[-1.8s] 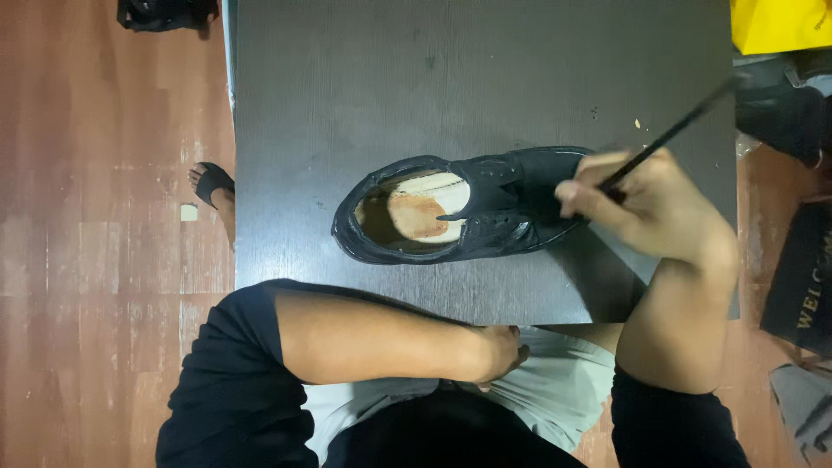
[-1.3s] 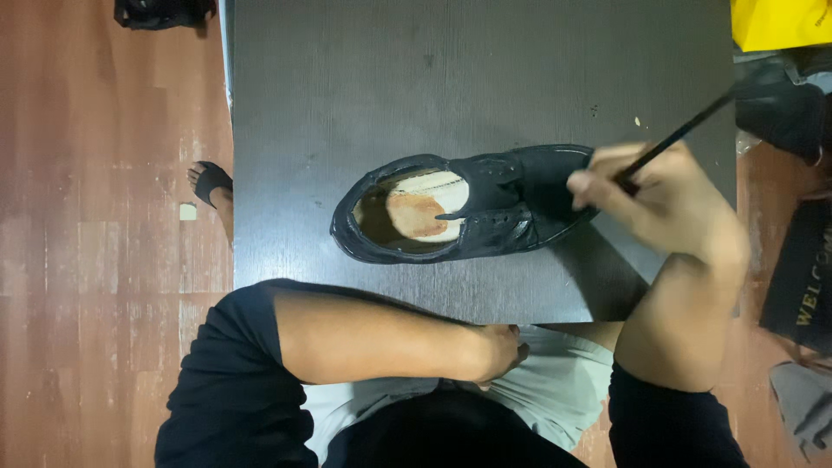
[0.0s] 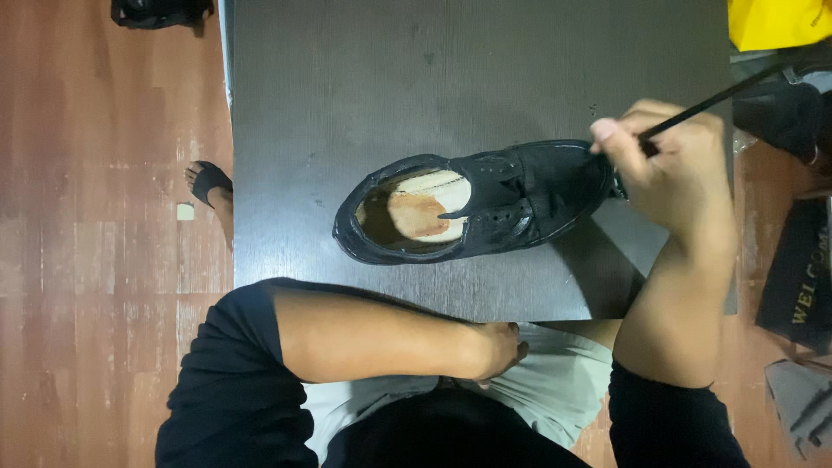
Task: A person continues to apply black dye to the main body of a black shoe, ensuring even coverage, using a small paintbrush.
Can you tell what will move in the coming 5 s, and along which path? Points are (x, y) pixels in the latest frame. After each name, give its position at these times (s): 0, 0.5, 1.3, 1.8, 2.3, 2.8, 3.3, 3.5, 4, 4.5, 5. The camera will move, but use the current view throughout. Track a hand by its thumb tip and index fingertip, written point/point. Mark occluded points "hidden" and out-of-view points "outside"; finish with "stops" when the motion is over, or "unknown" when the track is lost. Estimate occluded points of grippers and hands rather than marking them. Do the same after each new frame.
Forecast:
thin black paintbrush: (682, 116) (670, 112) (661, 133) (669, 138) (659, 148) (664, 169) (671, 143) (735, 116) (708, 136) (756, 124) (660, 130)
left hand: (483, 388)/(526, 348) (485, 387)/(527, 350) (481, 390)/(526, 351) (483, 389)/(527, 351) (483, 388)/(523, 357) (483, 390)/(526, 349) (480, 387)/(504, 353) (474, 386)/(519, 343) stops
right hand: (600, 126)/(600, 155) (591, 133)/(589, 158) (575, 172)/(590, 202) (566, 176)/(578, 193) (555, 187)/(567, 205) (552, 181)/(556, 200) (602, 143)/(599, 173) (659, 110)/(666, 146) (653, 136)/(656, 158) (707, 106)/(690, 144) (555, 129)/(555, 143)

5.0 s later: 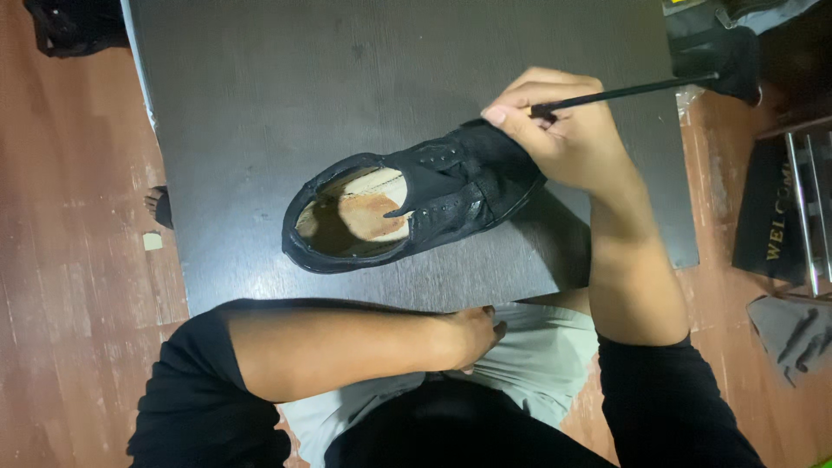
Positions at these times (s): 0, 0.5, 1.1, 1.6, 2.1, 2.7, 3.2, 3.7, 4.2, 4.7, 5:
thin black paintbrush: (591, 99) (595, 96) (583, 109) (585, 127) (611, 105) (637, 83) (591, 92) (589, 94) (588, 84) (578, 120) (584, 123)
left hand: (466, 374)/(506, 327) (468, 373)/(508, 326) (469, 373)/(506, 328) (467, 372)/(508, 327) (467, 373)/(508, 328) (469, 372)/(507, 327) (471, 371)/(507, 326) (471, 370)/(508, 327) (472, 371)/(507, 326) (472, 367)/(502, 328) (478, 353)/(496, 326)
right hand: (490, 112)/(493, 125) (493, 111)/(496, 125) (494, 159)/(502, 180) (500, 194)/(512, 203) (546, 134)/(539, 145) (550, 94)/(562, 121) (504, 100)/(508, 117) (497, 92)/(501, 106) (497, 101)/(512, 126) (481, 135)/(499, 156) (480, 122)/(485, 144)

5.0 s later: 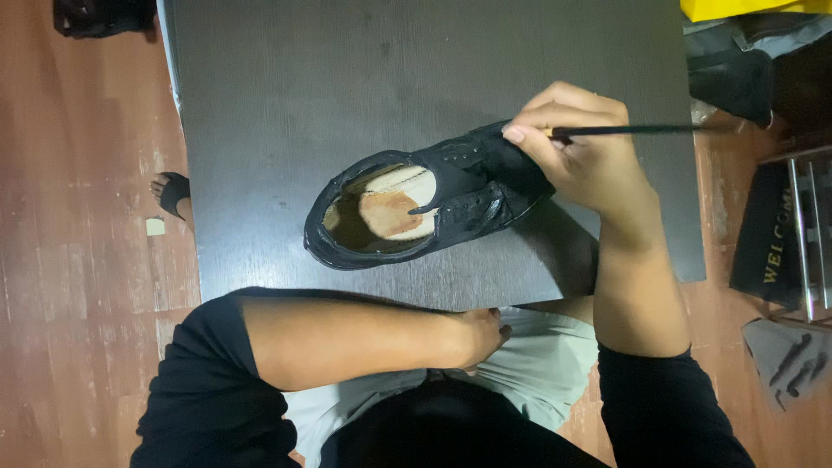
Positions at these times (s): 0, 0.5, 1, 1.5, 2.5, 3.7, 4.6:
thin black paintbrush: (611, 130) (612, 118) (614, 127) (606, 159) (598, 131) (658, 115) (701, 83)
left hand: (479, 356)/(499, 330) (471, 362)/(500, 330) (470, 374)/(508, 331) stops
right hand: (507, 123)/(510, 145) (517, 127)/(528, 157) (517, 143)/(530, 163) (503, 205)/(502, 200) (510, 182)/(533, 201) (606, 132)/(611, 134) (636, 88)/(648, 113)

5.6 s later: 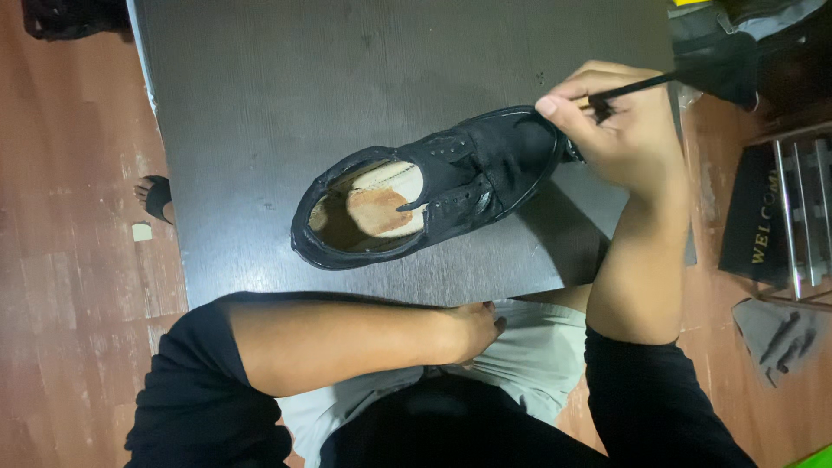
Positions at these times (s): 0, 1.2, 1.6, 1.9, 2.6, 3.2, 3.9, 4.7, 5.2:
thin black paintbrush: (624, 90) (629, 75) (637, 72) (647, 71) (620, 98) (640, 90) (621, 124) (607, 113) (604, 103)
right hand: (543, 99)/(548, 114) (537, 115)/(541, 140) (547, 107)/(549, 137) (557, 100)/(562, 126) (544, 133)/(543, 147) (555, 108)/(567, 130) (567, 134)/(574, 156) (525, 129)/(536, 142) (519, 122)/(528, 134)

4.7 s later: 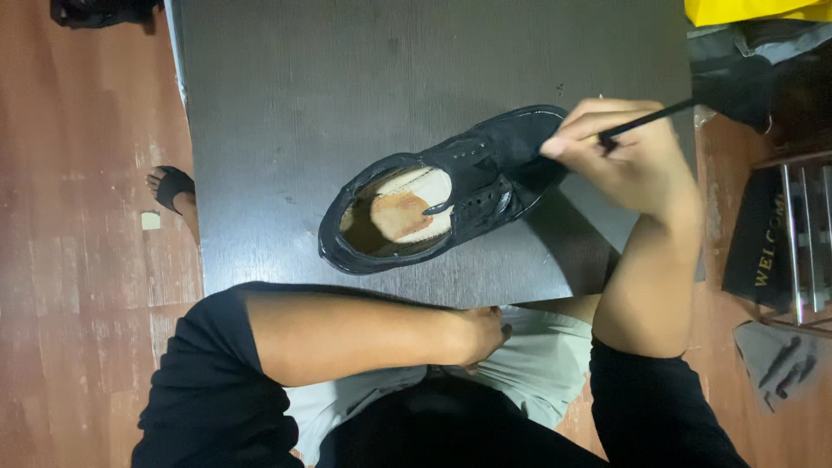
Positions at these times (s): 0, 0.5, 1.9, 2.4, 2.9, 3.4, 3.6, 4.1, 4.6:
thin black paintbrush: (630, 125) (628, 116) (631, 111) (645, 105) (625, 126) (614, 117) (612, 122) (631, 116) (616, 119)
black canvas shoe: (449, 190) (452, 188) (453, 188) (452, 188) (433, 183) stops
left hand: (468, 373)/(506, 333) (472, 373)/(510, 331) (470, 364)/(505, 331) (473, 364)/(505, 330) (473, 362)/(508, 331) (489, 341)/(494, 339) (493, 340)/(494, 335) (494, 338)/(493, 332) (477, 344)/(484, 334)
right hand: (549, 136)/(558, 150) (543, 129)/(550, 142) (549, 140)/(561, 158) (559, 94)/(563, 104) (538, 159)/(540, 169) (527, 131)/(526, 150) (521, 141)/(525, 158) (525, 137)/(529, 156) (519, 138)/(522, 156)

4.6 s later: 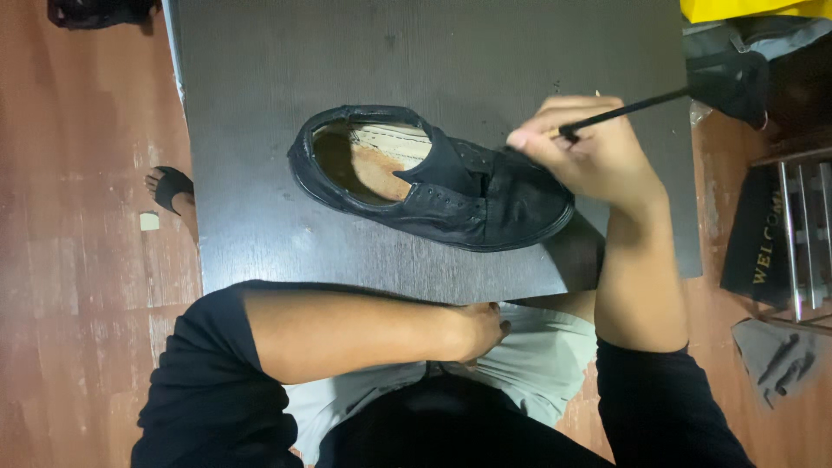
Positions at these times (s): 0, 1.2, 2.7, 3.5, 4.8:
thin black paintbrush: (608, 114) (614, 108) (613, 120) (611, 151) (612, 154)
left hand: (475, 342)/(482, 331) (468, 367)/(505, 328) (469, 373)/(506, 331) stops
right hand: (513, 135)/(516, 152) (524, 139)/(537, 159) (525, 153)/(525, 162) (524, 207)/(522, 209) (509, 186)/(502, 188)

